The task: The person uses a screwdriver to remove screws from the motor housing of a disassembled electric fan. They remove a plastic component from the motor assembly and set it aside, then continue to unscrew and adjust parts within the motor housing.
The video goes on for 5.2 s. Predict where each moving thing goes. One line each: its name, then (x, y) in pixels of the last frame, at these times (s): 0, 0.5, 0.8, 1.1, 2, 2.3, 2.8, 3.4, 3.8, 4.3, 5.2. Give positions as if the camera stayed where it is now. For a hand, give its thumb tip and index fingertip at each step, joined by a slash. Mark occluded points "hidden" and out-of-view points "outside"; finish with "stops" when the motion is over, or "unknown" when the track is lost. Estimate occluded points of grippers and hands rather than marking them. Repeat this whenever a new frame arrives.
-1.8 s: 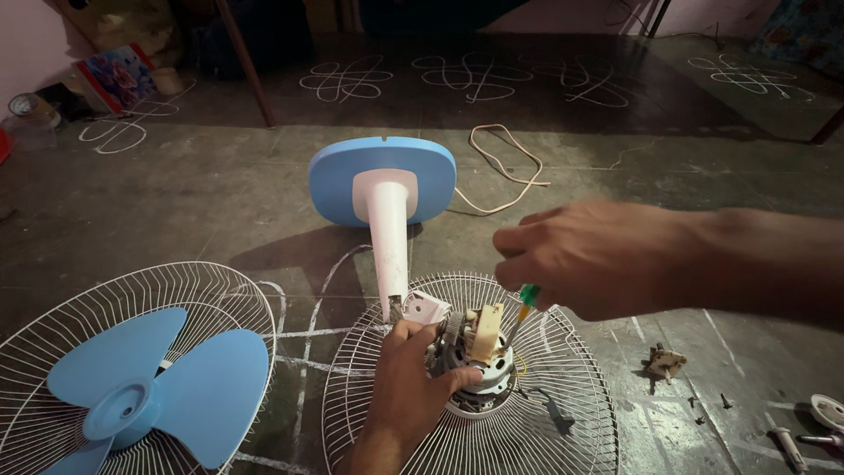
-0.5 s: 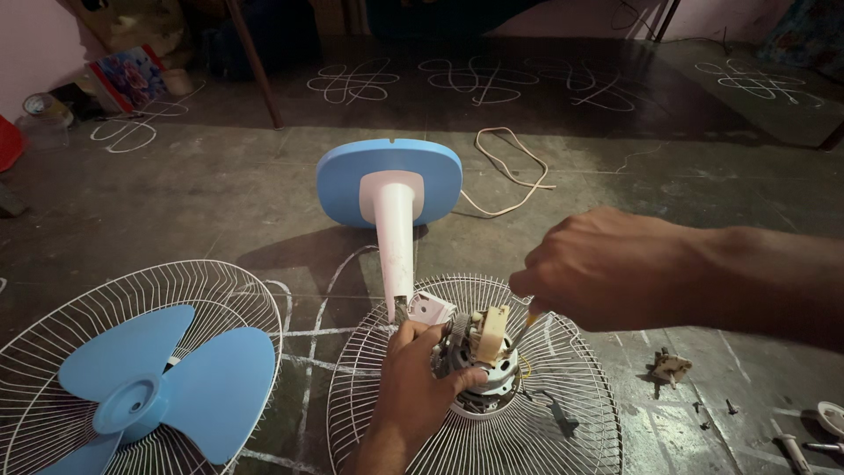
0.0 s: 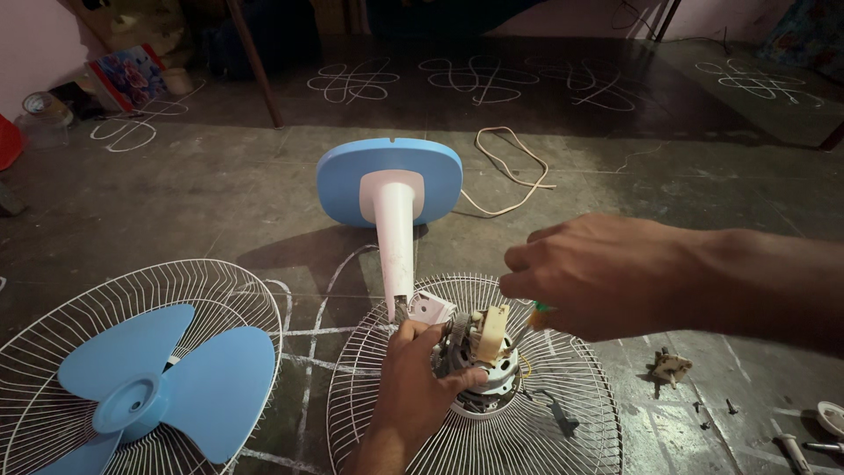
green-handled screwdriver: (539, 310) (541, 319) (533, 324) (525, 336) (537, 316) (536, 312) (532, 310) (537, 305) (553, 315) (531, 337) (536, 327)
right hand: (538, 323)/(522, 299) (542, 312)/(540, 303) (541, 322)/(530, 307) (529, 341)/(529, 307) (541, 311)/(517, 297) (526, 326)/(509, 306) (496, 294)/(556, 298) (537, 327)/(535, 312) (543, 348)/(530, 312) (529, 334)/(559, 309) (498, 265)/(504, 248)

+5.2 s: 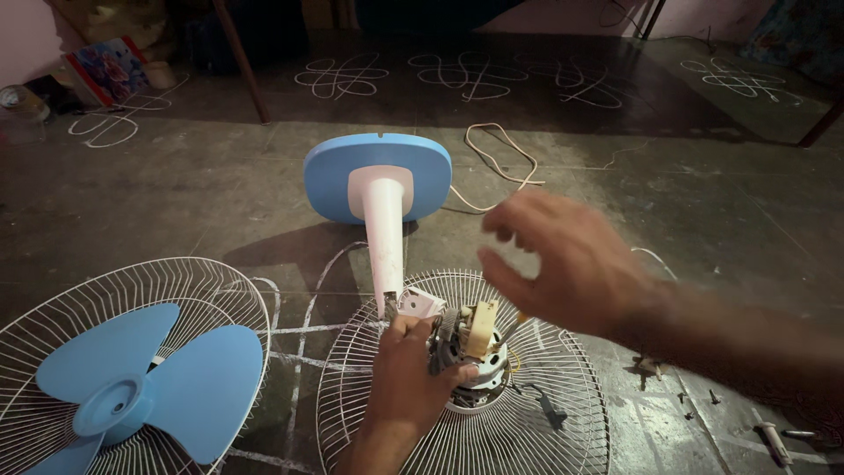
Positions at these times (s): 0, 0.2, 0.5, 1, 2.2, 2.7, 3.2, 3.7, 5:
green-handled screwdriver: (524, 315) (530, 292) (527, 291) (532, 297) (533, 297) (530, 295) (531, 296) (532, 296) (547, 297)
right hand: (486, 254)/(492, 238) (516, 203)/(519, 214) (533, 219)/(539, 230) (529, 272)/(554, 231) (543, 273)/(561, 240) (548, 274)/(566, 229) (548, 270)/(565, 243) (553, 270)/(559, 241) (550, 273)/(568, 238)

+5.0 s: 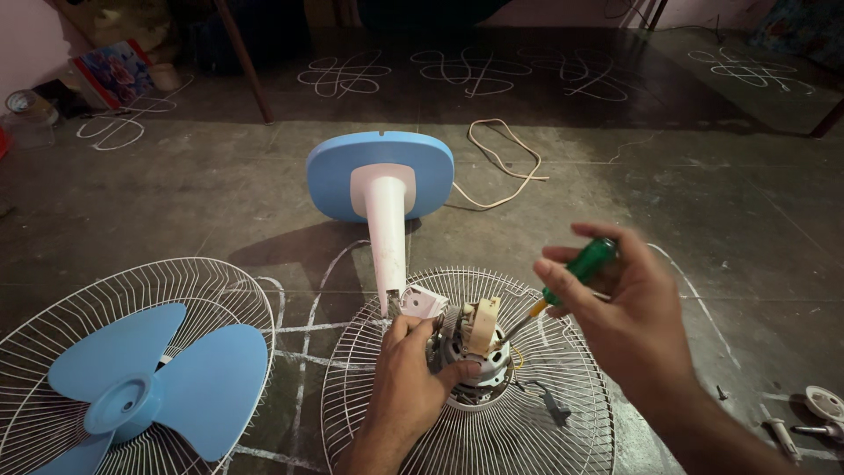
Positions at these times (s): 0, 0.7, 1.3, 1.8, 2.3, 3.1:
green-handled screwdriver: (551, 296) (583, 288) (639, 375) (692, 411) (663, 416) (643, 401)
left hand: (482, 368)/(445, 328) (482, 367)/(443, 325) (497, 378)/(446, 335) (694, 431)/(672, 430) (671, 424)/(647, 404) (675, 408)/(651, 404)
right hand: (553, 271)/(572, 235) (590, 260)/(593, 228) (652, 323)/(635, 332) (713, 439)/(739, 416) (671, 443)/(669, 430) (656, 420)/(653, 416)

